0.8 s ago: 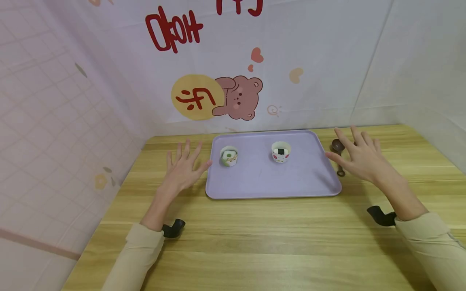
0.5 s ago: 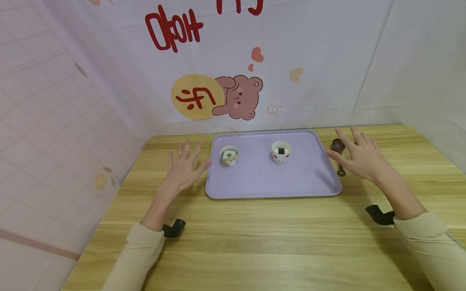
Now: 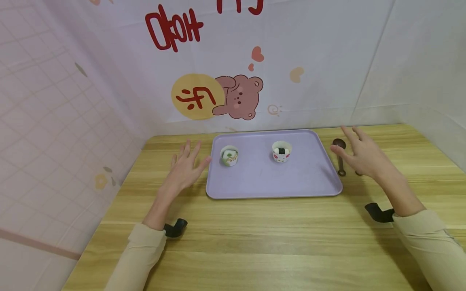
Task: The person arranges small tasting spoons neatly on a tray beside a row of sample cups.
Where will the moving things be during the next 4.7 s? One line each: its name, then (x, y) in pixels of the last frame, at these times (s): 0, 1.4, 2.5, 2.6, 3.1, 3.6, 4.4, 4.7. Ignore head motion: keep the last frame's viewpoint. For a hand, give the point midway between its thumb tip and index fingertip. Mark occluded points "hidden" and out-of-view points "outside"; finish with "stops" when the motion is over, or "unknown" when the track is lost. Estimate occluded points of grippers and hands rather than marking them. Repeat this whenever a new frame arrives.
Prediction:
left hand: (205, 149) (205, 149) (211, 154) (211, 155) (212, 159) (212, 161) stops
right hand: (340, 136) (344, 141) (346, 152) (346, 153) (345, 158) (345, 158) (341, 158) (340, 155)

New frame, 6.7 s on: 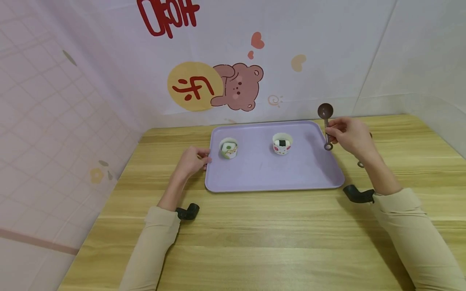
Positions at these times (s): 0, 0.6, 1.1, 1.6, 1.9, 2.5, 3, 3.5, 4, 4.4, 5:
brown plastic measuring spoon: (326, 124) (319, 123) (312, 123) (304, 122) (299, 123) (289, 123) (281, 124) (274, 126) (266, 129) (262, 132) (257, 136)
right hand: (329, 129) (322, 127) (314, 127) (306, 126) (301, 126) (292, 127) (283, 128) (276, 130) (268, 132) (264, 135) (258, 140)

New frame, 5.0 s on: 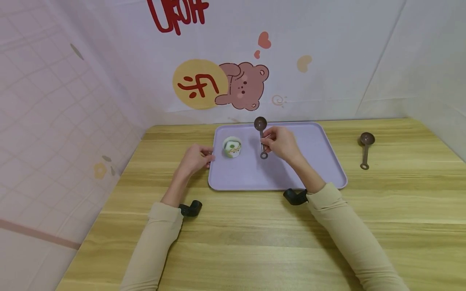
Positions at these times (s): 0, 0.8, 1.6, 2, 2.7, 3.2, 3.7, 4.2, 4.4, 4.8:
brown plastic measuring spoon: (261, 136) (257, 140) (255, 145) stops
right hand: (263, 139) (259, 144) (257, 149) stops

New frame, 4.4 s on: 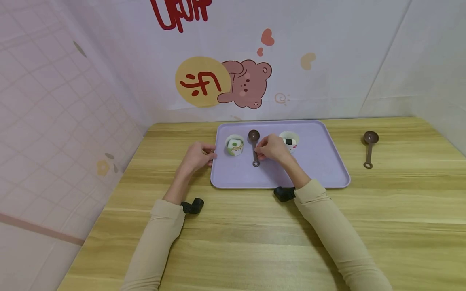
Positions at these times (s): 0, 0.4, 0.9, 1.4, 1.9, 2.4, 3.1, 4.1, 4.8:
right hand: (257, 151) (259, 149) (263, 146) (264, 144) (266, 141) (267, 141) (275, 138) (288, 138) (297, 137)

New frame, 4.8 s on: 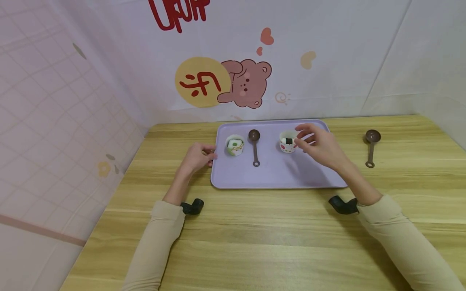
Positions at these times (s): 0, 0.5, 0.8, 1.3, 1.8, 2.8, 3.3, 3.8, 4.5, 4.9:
right hand: (297, 136) (306, 136) (311, 135) (320, 135) (334, 132) (355, 131) (364, 129) (374, 130) (379, 135) (378, 137)

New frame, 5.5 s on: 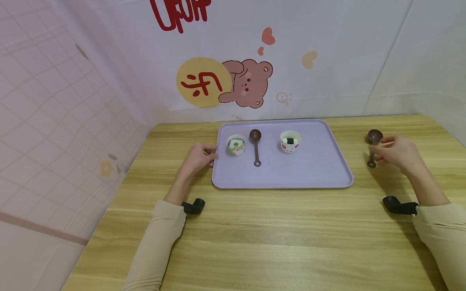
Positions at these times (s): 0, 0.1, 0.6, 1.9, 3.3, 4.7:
brown plastic measuring spoon: (373, 146) (373, 146) (373, 146) (374, 147) (372, 136) (358, 129)
right hand: (379, 144) (379, 146) (378, 149) (378, 152) (374, 142) (360, 136)

